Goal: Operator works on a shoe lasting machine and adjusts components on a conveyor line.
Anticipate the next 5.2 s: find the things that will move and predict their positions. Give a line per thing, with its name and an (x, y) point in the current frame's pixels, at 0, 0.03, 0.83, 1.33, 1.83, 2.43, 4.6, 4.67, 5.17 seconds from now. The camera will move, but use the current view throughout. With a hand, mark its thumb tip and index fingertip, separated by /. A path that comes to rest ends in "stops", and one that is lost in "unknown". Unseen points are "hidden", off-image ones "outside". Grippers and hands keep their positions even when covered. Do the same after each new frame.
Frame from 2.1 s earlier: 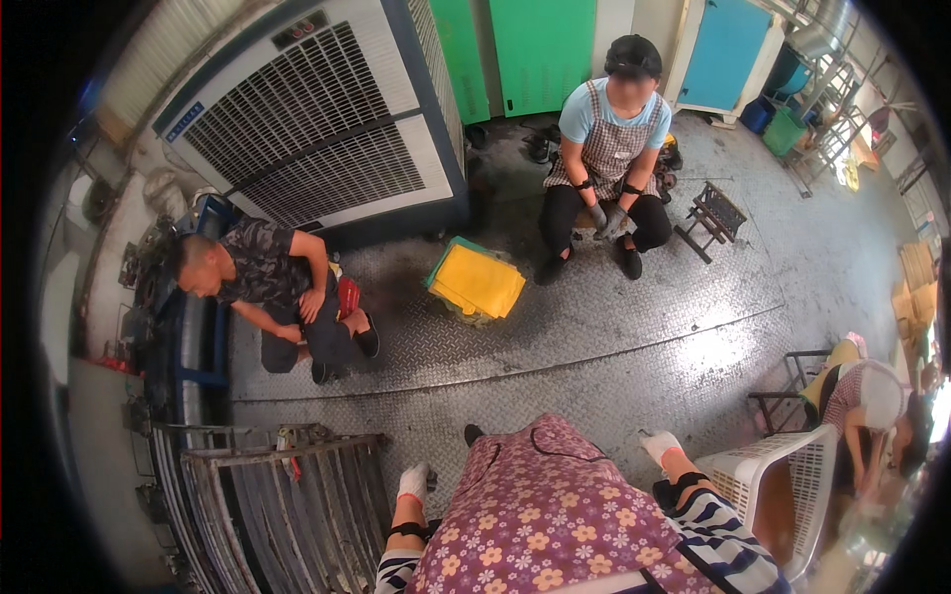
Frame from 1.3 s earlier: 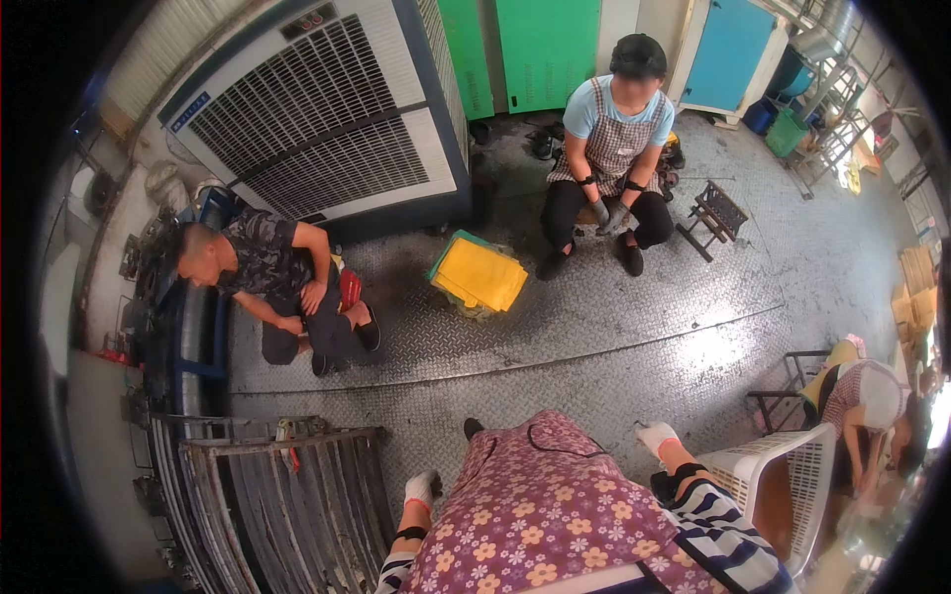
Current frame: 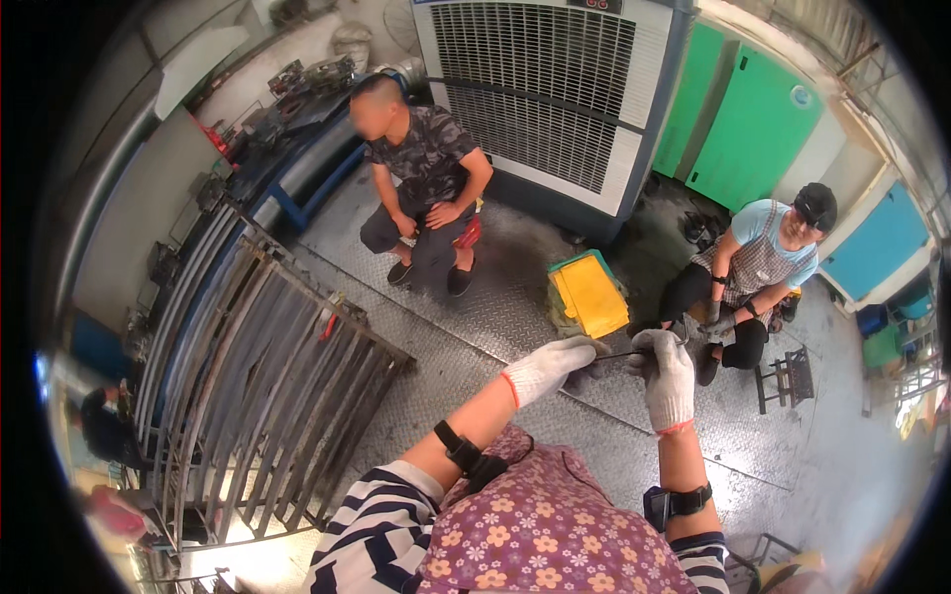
thin black metal rod tool: (618, 355) (616, 356) (611, 382) hidden hidden hidden hidden hidden hidden
left hand: (588, 349)/(601, 346) (588, 354)/(602, 353) (526, 382)/(521, 367) (227, 181)/(244, 182) (446, 345)/(446, 350) (435, 403)/(438, 409) (453, 432)/(454, 438) (454, 434)/(453, 439) (438, 460)/(439, 463)
right hand: (665, 334)/(645, 337) (664, 335)/(644, 338) (630, 370)/(627, 363) (628, 494)/(629, 497) (626, 519)/(623, 521) (621, 525)/(619, 524) (624, 505)/(622, 501) (611, 500)/(608, 495) (531, 475)/(532, 470)

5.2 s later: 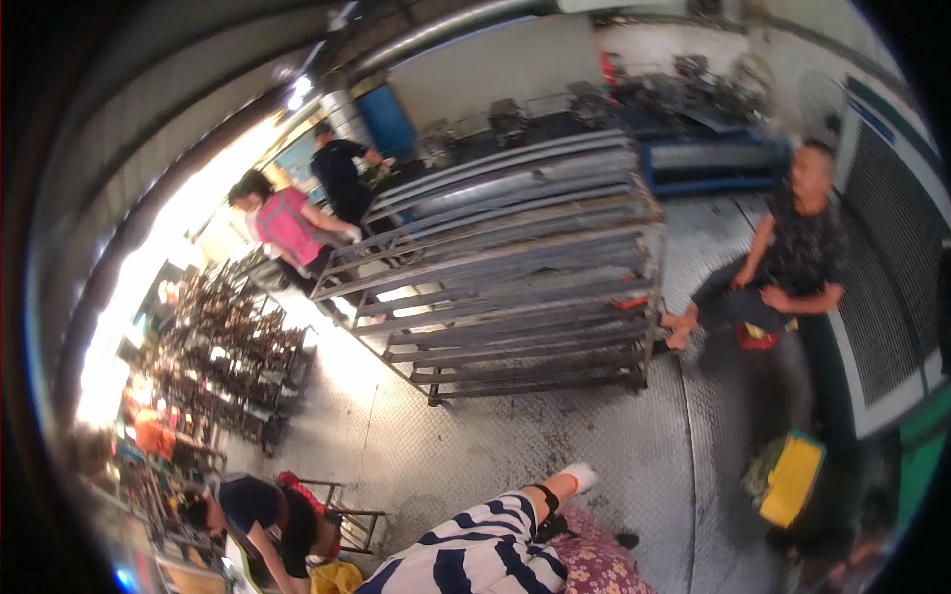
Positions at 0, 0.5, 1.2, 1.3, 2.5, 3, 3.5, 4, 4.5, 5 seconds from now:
left hand: (592, 480)/(587, 481) (471, 473)/(474, 475) (340, 301)/(340, 303) (340, 288)/(340, 290) (394, 271)/(391, 281) stops
right hand: (620, 559)/(622, 555) (629, 502)/(634, 503) (547, 241)/(556, 235) (544, 230)/(550, 224) (526, 246)/(537, 243) (531, 247)/(543, 243) stops

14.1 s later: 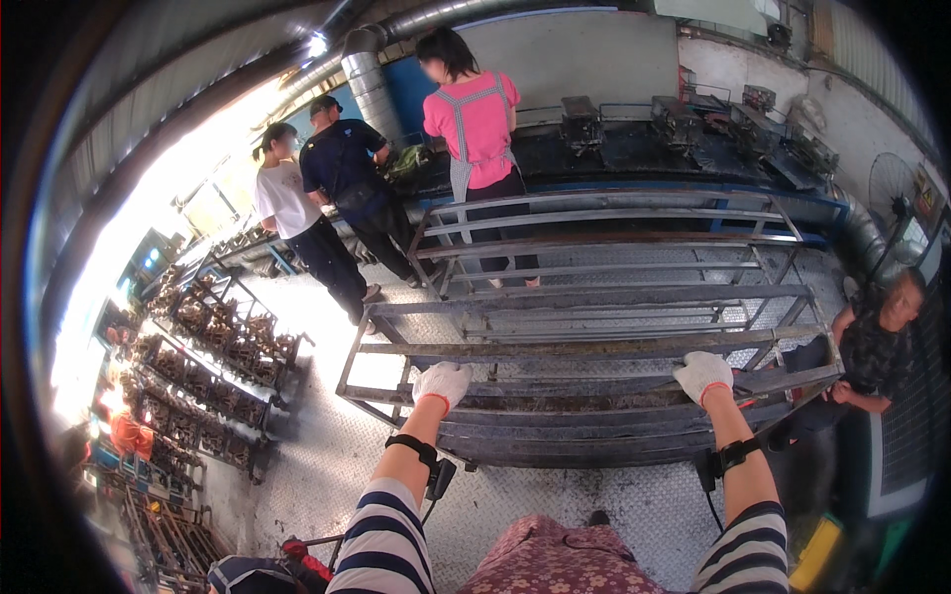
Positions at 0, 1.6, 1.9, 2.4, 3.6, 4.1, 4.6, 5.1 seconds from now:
left hand: (466, 368)/(456, 373) (468, 365)/(457, 377) (467, 366)/(456, 376) (470, 367)/(458, 375) (454, 376)/(452, 376) (439, 361)/(437, 356) (500, 353)/(498, 347) (497, 352)/(494, 346)

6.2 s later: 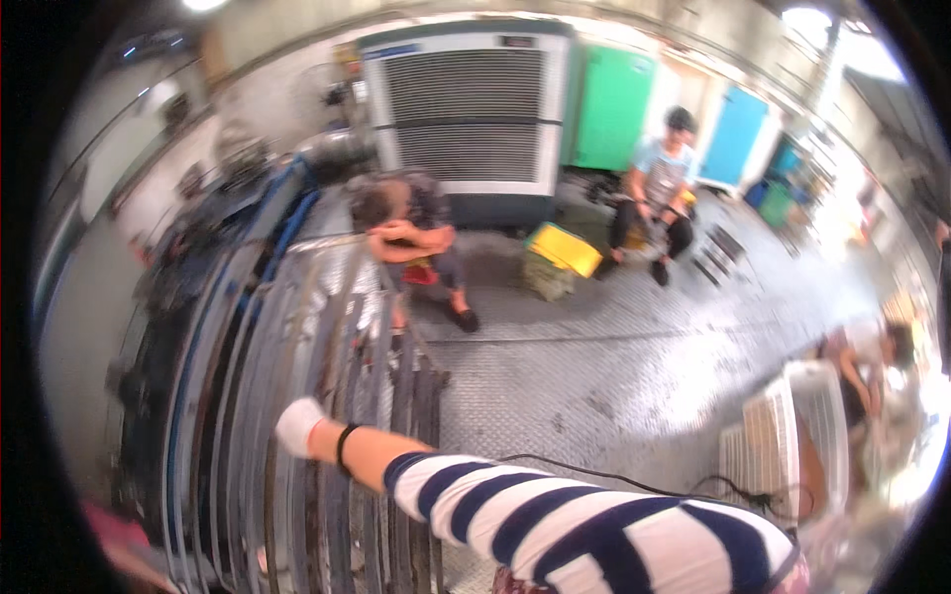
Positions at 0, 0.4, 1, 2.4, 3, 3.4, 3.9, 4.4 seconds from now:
left hand: (303, 579)/(298, 583) outside outside outside stops

